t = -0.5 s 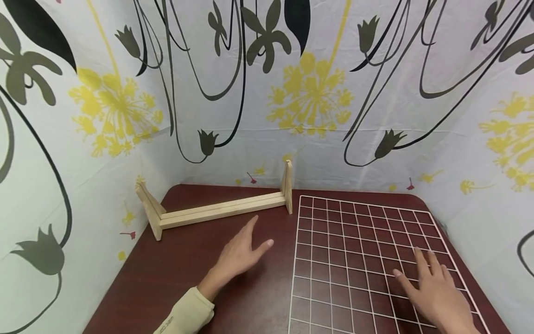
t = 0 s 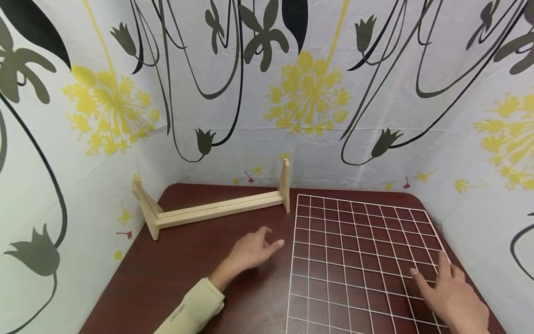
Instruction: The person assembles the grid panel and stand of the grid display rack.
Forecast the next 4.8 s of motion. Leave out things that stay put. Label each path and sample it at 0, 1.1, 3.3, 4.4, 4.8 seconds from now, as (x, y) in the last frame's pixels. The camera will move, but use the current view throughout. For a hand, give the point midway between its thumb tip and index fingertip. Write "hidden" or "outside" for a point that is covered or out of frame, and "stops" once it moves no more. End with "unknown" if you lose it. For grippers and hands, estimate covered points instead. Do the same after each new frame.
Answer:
white wire grid panel: (370, 263) (370, 263) (367, 257) (371, 244) (371, 229)
left hand: (283, 237) (302, 244) (297, 240) (301, 228) (302, 212)
right hand: (437, 261) (450, 267) unknown

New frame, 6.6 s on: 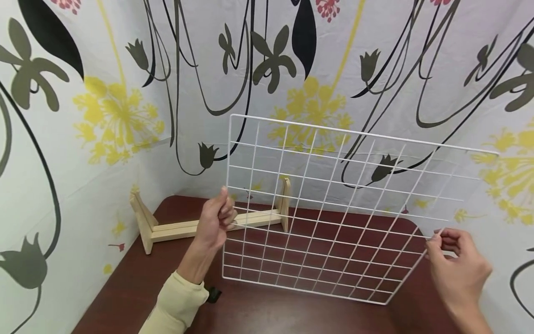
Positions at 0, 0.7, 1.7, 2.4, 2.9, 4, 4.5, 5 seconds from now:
white wire grid panel: (326, 231) (317, 224) (324, 230) stops
left hand: (228, 202) (213, 204) (216, 206) (218, 210) (220, 216) (146, 199) (137, 203) (140, 206)
right hand: (445, 235) (435, 226) (331, 231) (317, 213) (318, 214) stops

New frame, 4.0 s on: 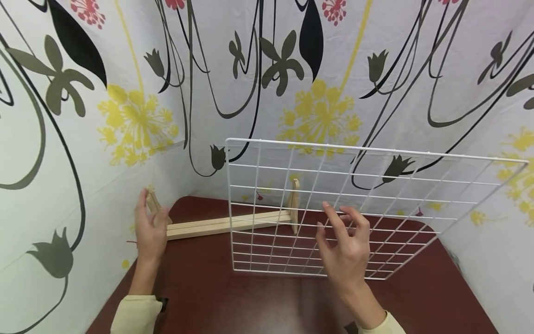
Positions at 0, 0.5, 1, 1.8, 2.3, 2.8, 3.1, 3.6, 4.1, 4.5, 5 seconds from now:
white wire grid panel: (328, 229) (328, 231) (329, 230) (333, 231) (337, 232) (340, 231) (340, 232) (344, 233) (342, 228) (337, 207) (329, 172)
wooden rack stand: (228, 224) (228, 224) (229, 224) (246, 223) (261, 223) (277, 224) (287, 226) (303, 226) stops
left hand: (161, 198) (153, 202) (155, 205) (177, 204) (192, 200) (210, 198) (221, 197) (235, 196) stops
right hand: (329, 214) (329, 215) (327, 215) (331, 216) (334, 217) (337, 218) (338, 218) (343, 219) (341, 212) (332, 190) (326, 152)

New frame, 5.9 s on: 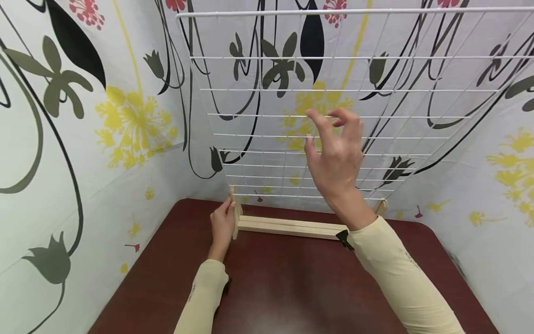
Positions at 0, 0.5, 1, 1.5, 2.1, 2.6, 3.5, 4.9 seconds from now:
left hand: (237, 198) (237, 198) (238, 198) (238, 199) (238, 199) (238, 198) (237, 199) (244, 132)
right hand: (317, 122) (317, 120) (317, 116) (314, 111) (311, 114) (310, 114) (309, 128) (316, 132)

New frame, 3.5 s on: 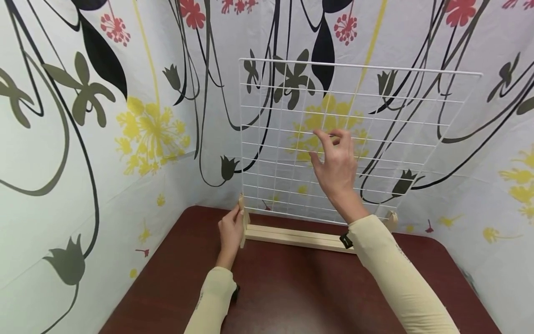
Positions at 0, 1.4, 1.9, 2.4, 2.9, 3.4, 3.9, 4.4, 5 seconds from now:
white wire grid panel: (326, 162) (328, 166) (326, 167) (326, 166) (324, 167) (322, 168) (322, 170) (321, 179) (319, 183)
left hand: (245, 207) (255, 143) (254, 142) (254, 143) (252, 145) (251, 149) (251, 152) (251, 161) (252, 167)
right hand: (318, 140) (326, 144) (428, 133) (441, 149) (438, 153) (433, 156) (432, 158) (424, 164) (418, 169)

